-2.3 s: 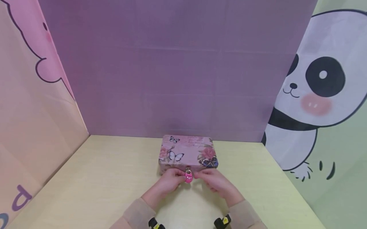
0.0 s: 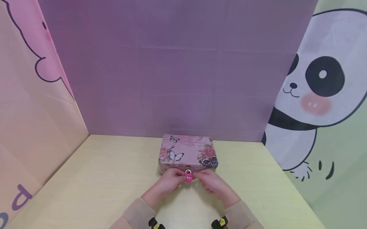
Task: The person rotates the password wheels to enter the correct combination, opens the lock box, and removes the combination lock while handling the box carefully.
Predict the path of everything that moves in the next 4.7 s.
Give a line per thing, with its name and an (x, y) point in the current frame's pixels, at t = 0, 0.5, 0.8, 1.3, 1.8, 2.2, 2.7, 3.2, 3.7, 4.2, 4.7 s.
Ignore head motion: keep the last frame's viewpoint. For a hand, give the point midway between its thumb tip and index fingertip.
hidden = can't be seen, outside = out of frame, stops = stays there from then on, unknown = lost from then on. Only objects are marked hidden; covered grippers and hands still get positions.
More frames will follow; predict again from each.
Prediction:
right hand: (193, 176) (192, 181) stops

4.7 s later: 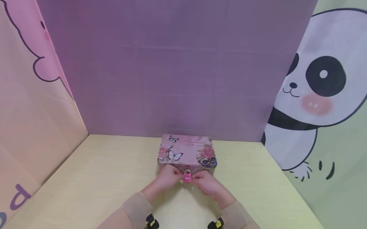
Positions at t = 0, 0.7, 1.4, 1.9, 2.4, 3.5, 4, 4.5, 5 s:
right hand: (189, 182) (189, 181) (187, 182) (187, 183) (187, 182) (187, 183) (188, 181) (191, 173) (190, 172)

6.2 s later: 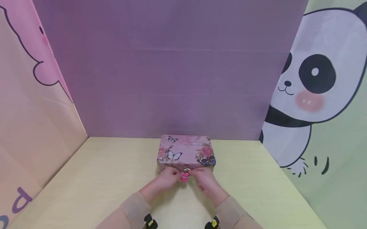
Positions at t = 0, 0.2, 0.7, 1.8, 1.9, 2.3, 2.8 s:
small pink combination padlock: (185, 177) (184, 176) (184, 175) (182, 177) (180, 179) (174, 185) (167, 193)
left hand: (182, 178) (182, 177) (182, 176) (179, 178) (177, 180) (170, 187) (163, 193)
right hand: (189, 172) (189, 173) (189, 173) (188, 173) (186, 174) (179, 181) (173, 189)

